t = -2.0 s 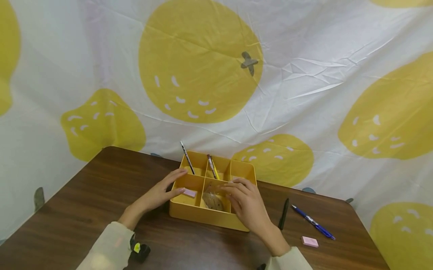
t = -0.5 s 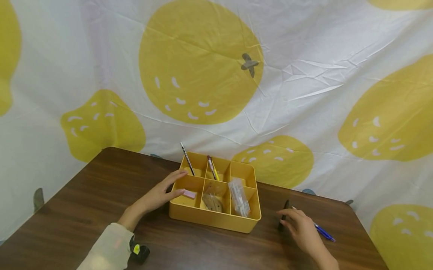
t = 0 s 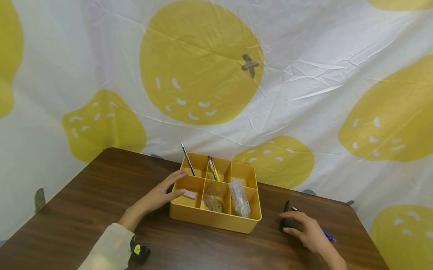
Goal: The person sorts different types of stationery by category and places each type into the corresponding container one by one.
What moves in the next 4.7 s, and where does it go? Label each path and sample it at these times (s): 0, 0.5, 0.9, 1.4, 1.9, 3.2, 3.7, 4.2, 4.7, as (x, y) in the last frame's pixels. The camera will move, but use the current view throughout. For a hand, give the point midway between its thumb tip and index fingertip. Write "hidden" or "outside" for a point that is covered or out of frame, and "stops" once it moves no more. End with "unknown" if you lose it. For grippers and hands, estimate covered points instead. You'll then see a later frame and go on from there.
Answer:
black pen: (284, 214) (284, 214) (281, 216) (277, 218) (276, 215) (274, 199) (277, 192) (268, 179) (257, 167)
right hand: (280, 217) (278, 216) (276, 216) (272, 216) (268, 215) (269, 197) (268, 184) (260, 171) (251, 160)

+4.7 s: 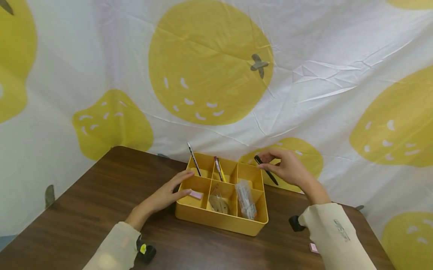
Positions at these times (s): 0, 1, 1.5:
black pen: (267, 170) (239, 160) (229, 162)
right hand: (259, 161) (235, 152) (227, 151)

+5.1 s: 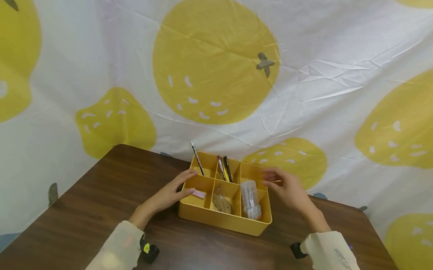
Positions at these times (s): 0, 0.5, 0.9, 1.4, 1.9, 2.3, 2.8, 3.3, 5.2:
blue pen: (329, 233) (329, 233) (329, 233) (329, 233) (329, 233) (329, 233) (329, 233) (330, 235) (347, 236)
right hand: (262, 175) (282, 183) (293, 189) (312, 206) (323, 223) (331, 227) (336, 233) (335, 240) (357, 228)

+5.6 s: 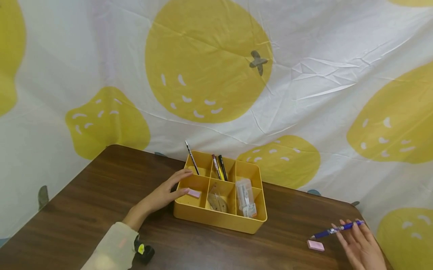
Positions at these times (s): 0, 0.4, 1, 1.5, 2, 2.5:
blue pen: (336, 229) (336, 226) (321, 210) (311, 198) (301, 187) hidden
right hand: (350, 217) (346, 212) (328, 194) (317, 182) (306, 172) unknown

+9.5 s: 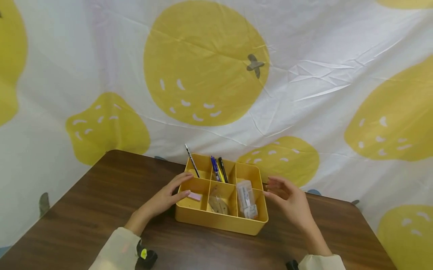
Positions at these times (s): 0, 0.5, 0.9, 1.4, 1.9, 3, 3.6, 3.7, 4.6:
pink eraser: hidden (317, 245) (317, 245) (317, 245) (317, 245) (316, 248) (317, 248) (317, 248) (306, 235)
right hand: (266, 183) (286, 193) (301, 203) (312, 220) (313, 231) (308, 238) (309, 240) (309, 240) (300, 229)

